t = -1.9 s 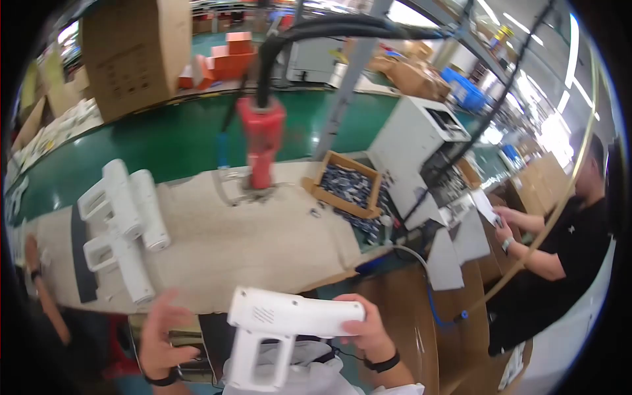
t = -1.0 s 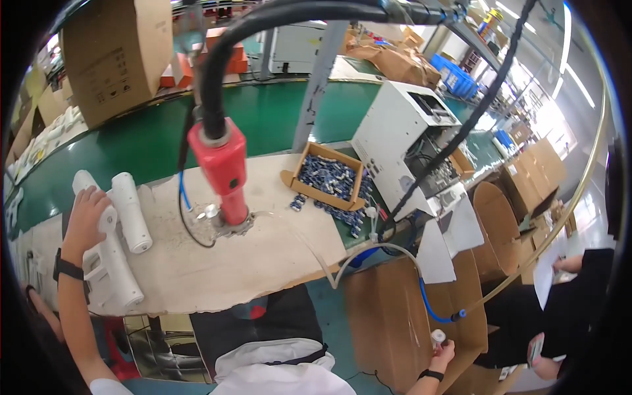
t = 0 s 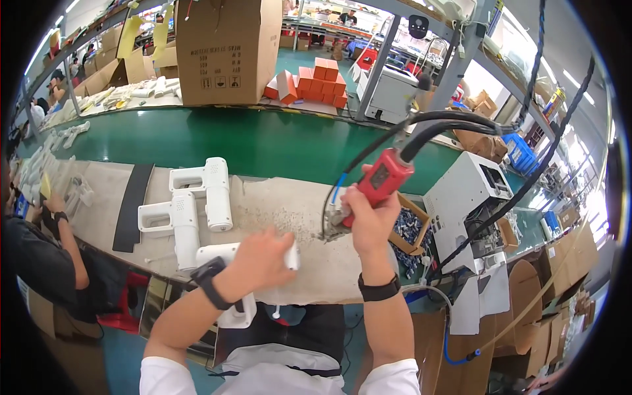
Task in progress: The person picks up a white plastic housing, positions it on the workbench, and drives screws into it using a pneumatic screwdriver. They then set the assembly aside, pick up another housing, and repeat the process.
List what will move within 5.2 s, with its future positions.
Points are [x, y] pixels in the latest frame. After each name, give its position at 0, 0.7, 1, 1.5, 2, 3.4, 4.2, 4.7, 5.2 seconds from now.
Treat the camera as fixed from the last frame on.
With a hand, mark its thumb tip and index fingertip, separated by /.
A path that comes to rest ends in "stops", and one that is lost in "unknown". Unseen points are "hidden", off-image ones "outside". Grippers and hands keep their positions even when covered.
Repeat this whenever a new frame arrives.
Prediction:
red pneumatic screwdriver: [375, 186] [373, 190] [357, 192] [400, 198] [359, 203] [365, 178] [363, 200] [348, 163] [329, 171]
white plastic housing: [237, 262] [261, 262] [259, 260] [264, 247] [266, 246] [297, 245] [301, 243] [314, 249] [314, 248]
left hand: [291, 269]/[288, 244] [310, 265]/[303, 252] [310, 263]/[303, 258] [313, 253]/[305, 239] [314, 261]/[305, 237] [310, 264]/[291, 235] [295, 256]/[282, 221] [304, 273]/[289, 229] [306, 273]/[292, 231]
right hand: [352, 185]/[363, 171] [344, 181]/[347, 178] [333, 184]/[334, 183] [369, 181]/[370, 182] [335, 197]/[336, 200] [330, 167]/[330, 171] [342, 189]/[345, 188] [319, 154]/[317, 157] [302, 167]/[303, 171]

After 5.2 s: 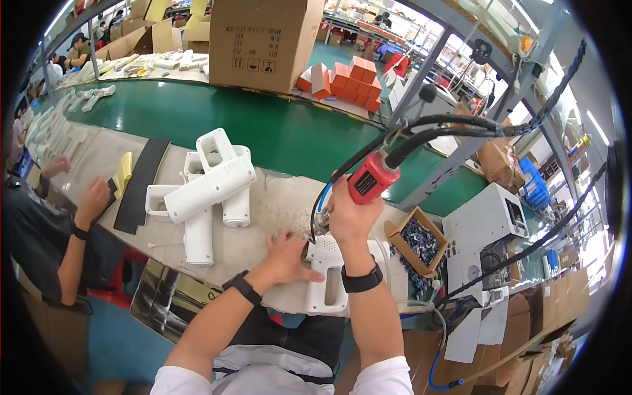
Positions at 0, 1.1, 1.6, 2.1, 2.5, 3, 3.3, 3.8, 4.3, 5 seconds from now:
red pneumatic screwdriver: [367, 184] [434, 211] [382, 210] [432, 231] [402, 225] [390, 217] [359, 223] [419, 203] stops
white plastic housing: [334, 259] [338, 246] [336, 249] [329, 215] [327, 214] [324, 213] [319, 212] [297, 243] [351, 333] outside
white plastic housing: [213, 182] [213, 182] [213, 182] [213, 182] [213, 182] [213, 182] [213, 182] [213, 182] [213, 182] [202, 201]
left hand: [320, 281]/[309, 235] [329, 274]/[308, 230] [333, 279]/[313, 238] [317, 241]/[302, 207] unknown
right hand: [341, 176]/[340, 180] [397, 189]/[395, 188] [353, 201]/[354, 204] [402, 210]/[402, 212] [375, 216]/[375, 218] [355, 206]/[354, 209] [334, 215]/[335, 214] [402, 262]/[423, 244] [406, 358]/[397, 337] outside

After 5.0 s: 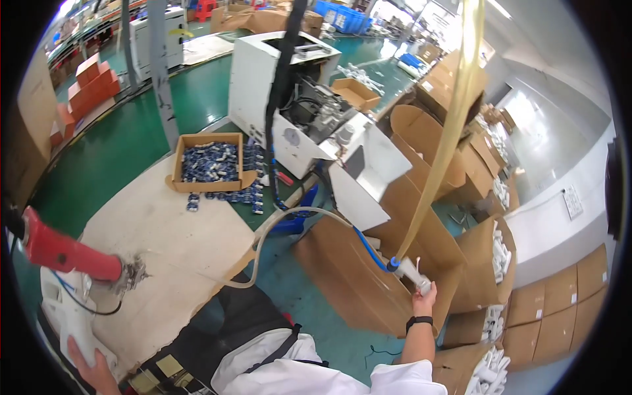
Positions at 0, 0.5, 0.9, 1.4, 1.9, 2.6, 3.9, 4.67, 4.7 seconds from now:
red pneumatic screwdriver: [67, 253] [67, 253] [67, 253] [87, 220] [148, 151] [192, 164] [201, 168] [98, 220] [93, 224]
white plastic housing: [74, 321] [110, 294] [139, 291] [128, 268] [125, 278] [117, 298] [114, 300] [111, 323] [111, 325]
left hand: [92, 355]/[70, 335] [159, 340]/[132, 327] [189, 315]/[172, 278] [143, 234]/[136, 229] [139, 237]/[137, 232] [179, 285]/[150, 253] [166, 328]/[153, 312] [167, 329]/[161, 314] [166, 330]/[161, 316]
right hand: [436, 282]/[428, 282] [328, 354]/[302, 334] [85, 228]/[91, 163] [111, 203]/[116, 187] [91, 212]/[101, 189] [111, 243]/[119, 231] [56, 334]/[51, 317] [70, 336]/[52, 299] [69, 338]/[52, 301]

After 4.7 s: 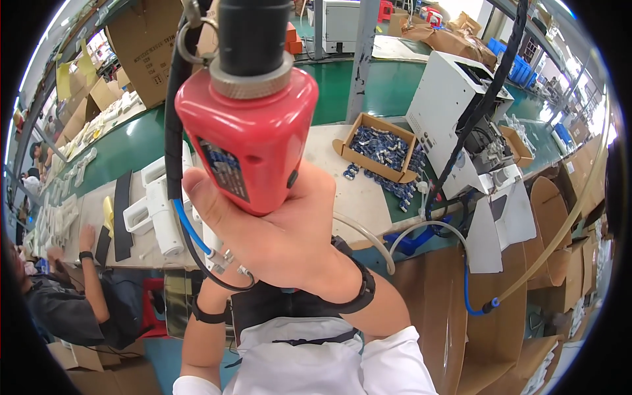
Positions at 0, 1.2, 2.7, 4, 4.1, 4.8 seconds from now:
red pneumatic screwdriver: [247, 138] [369, 163] [370, 130] [282, 111] [277, 112] [289, 105]
white plastic housing: [204, 222] [225, 210] [223, 209] [235, 211] stops
left hand: [261, 257]/[268, 243] [284, 239]/[285, 235] [266, 216]/[250, 182] [280, 210]/[267, 194] stops
right hand: [200, 186]/[211, 145] [323, 159]/[335, 142] [328, 125]/[333, 118] [254, 113]/[258, 111] [251, 116]/[258, 115] [255, 111]/[258, 111]

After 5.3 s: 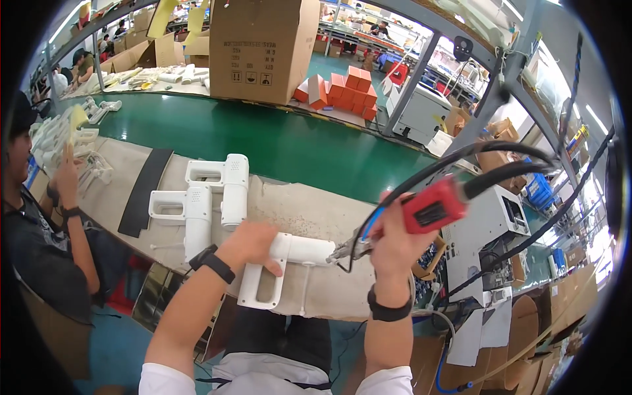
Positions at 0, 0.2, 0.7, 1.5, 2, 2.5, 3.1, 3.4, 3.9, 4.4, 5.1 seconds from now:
red pneumatic screwdriver: [421, 210] [403, 189] [379, 186] [383, 209] [413, 186] [369, 178] [401, 193] [372, 197] [416, 196] [409, 199] [444, 209]
white plastic housing: [282, 253] [299, 259] [304, 263] [314, 253] [323, 255] [324, 260] [325, 250] [325, 250] [326, 248] [327, 248] [330, 230]
left hand: [279, 273]/[272, 237] [297, 277]/[287, 246] [308, 282]/[298, 246] [316, 270]/[305, 238] [306, 274]/[295, 238] [311, 277]/[299, 246] [317, 271]/[299, 230] [318, 275]/[298, 229] [320, 272]/[299, 228] [320, 273]/[299, 228] [317, 255]/[299, 218]
right hand: [386, 197]/[388, 195] [367, 177]/[371, 176] [342, 176]/[340, 179] [353, 198]/[351, 201] [370, 168]/[370, 170] [330, 167]/[328, 170] [352, 175]/[353, 175] [331, 186]/[331, 189] [368, 180]/[368, 181] [367, 181]/[365, 181] [394, 194]/[396, 194]

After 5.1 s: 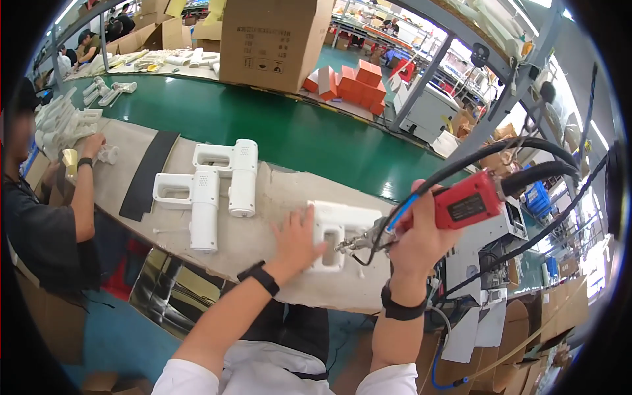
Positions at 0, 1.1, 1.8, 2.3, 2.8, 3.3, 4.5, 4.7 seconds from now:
red pneumatic screwdriver: [452, 207] [400, 205] [421, 192] [376, 177] [376, 177] [376, 177] [417, 199] [429, 211]
white plastic housing: [338, 221] [330, 207] [325, 207] [284, 290] outside [418, 392] hidden hidden
white plastic housing: [238, 173] [238, 173] [238, 173] [238, 173] [238, 173] [238, 173] [272, 165] [276, 164]
left hand: [324, 245]/[308, 207] [318, 232]/[305, 197] [311, 227]/[300, 195] [227, 294]/[228, 259] [228, 265]/[226, 234] [204, 259]/[206, 228] [292, 199]/[298, 195] [288, 198]/[294, 196]
right hand: [412, 188]/[413, 189] [362, 193]/[366, 188] [384, 182]/[391, 177] [330, 319]/[341, 299] outside outside [402, 197]/[407, 183] [415, 208]/[418, 196]

